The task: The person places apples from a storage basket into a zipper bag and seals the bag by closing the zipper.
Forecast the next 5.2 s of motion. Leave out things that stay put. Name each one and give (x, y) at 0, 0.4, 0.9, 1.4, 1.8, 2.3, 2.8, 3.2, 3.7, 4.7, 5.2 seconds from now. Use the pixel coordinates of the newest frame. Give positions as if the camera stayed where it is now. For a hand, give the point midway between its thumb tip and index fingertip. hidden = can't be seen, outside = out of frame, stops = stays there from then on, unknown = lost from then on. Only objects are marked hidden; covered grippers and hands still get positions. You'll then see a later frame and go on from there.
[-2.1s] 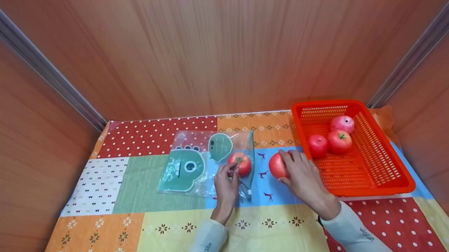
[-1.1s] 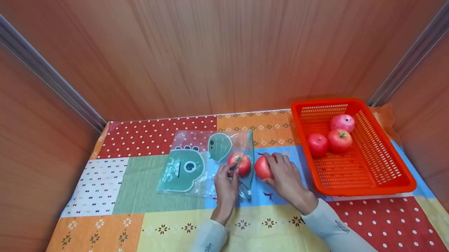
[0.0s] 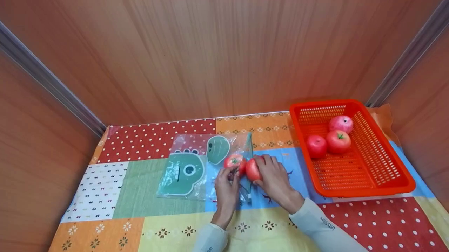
red-yellow apple with green stem: (235, 165) (230, 163) (227, 162) (225, 162) (223, 160) (220, 160) stops
red-yellow apple with green stem: (256, 169) (251, 169) (248, 168) (247, 168) (244, 167) (242, 168) stops
right hand: (250, 169) (245, 169) (241, 168) (240, 166) (240, 166) (235, 165) (236, 166) (246, 167) (262, 168) (292, 160) (309, 153)

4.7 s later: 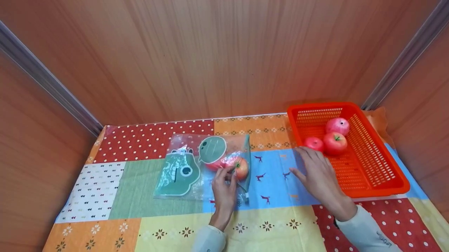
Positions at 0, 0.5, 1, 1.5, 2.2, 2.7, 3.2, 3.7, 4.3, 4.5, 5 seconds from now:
right hand: (290, 160) (307, 154) (315, 151) (315, 149) (313, 148) (312, 149) (309, 148) stops

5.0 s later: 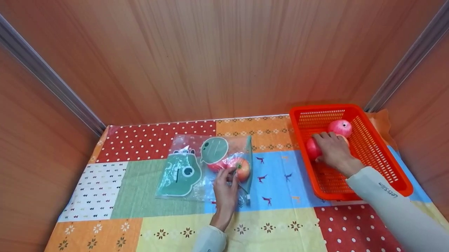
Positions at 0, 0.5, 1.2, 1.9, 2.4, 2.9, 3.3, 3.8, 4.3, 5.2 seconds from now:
red-yellow apple with green stem: (217, 161) (217, 161) (217, 161) (217, 161) (217, 161) (217, 161) (217, 161) (215, 162) (212, 160) (206, 157)
red-yellow apple with green stem: (239, 169) (239, 169) (239, 169) (239, 169) (239, 169) (239, 169) (239, 169) (238, 168) (233, 166) (226, 166)
deep red apple: (316, 148) (316, 146) (308, 141) (287, 153) (275, 161) (266, 168) (260, 172) (259, 172) (254, 172) (250, 169)
right hand: (310, 149) (311, 146) (306, 143) (283, 155) (271, 163) (262, 169) (256, 172) (253, 172) (249, 172) (243, 169)

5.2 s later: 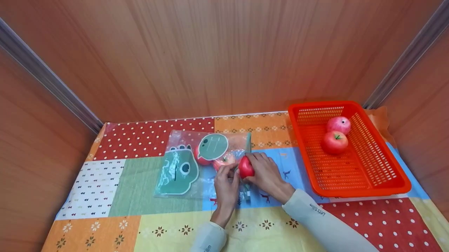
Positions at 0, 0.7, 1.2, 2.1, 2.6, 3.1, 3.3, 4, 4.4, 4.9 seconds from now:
red-yellow apple with green stem: (224, 163) (218, 164) (214, 164) stops
deep red apple: (248, 167) (242, 164) stops
right hand: (241, 167) (238, 163) (235, 163) (237, 163) (250, 162) (267, 154) (275, 151) (307, 143) (321, 140) (328, 141)

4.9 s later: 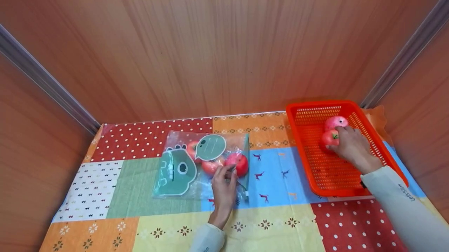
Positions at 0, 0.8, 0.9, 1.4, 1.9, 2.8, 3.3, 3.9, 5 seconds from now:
red apple with green stem: (331, 140) (331, 141) (331, 141) (330, 141) (330, 141) (323, 135) (312, 134) (294, 143) (268, 163)
right hand: (326, 140) (325, 143) (325, 143) (324, 141) (324, 143) (317, 136) (307, 136) (290, 146) (263, 163)

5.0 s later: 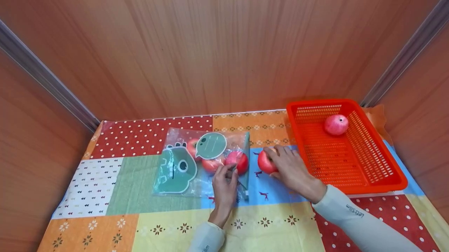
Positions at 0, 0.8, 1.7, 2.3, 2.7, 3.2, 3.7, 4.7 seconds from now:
red-yellow apple with green stem: (196, 149) (196, 149) (193, 148) (187, 148) stops
red-yellow apple with green stem: (212, 162) (212, 162) (207, 164) (203, 165) stops
deep red apple: (237, 162) (237, 162) (230, 158) (226, 155) (224, 154) stops
red apple with green stem: (269, 161) (258, 165) (251, 164) (244, 164) (240, 164) (238, 165) stops
right hand: (264, 162) (252, 165) (245, 164) (239, 165) (237, 165) (234, 166) (233, 166) (248, 161)

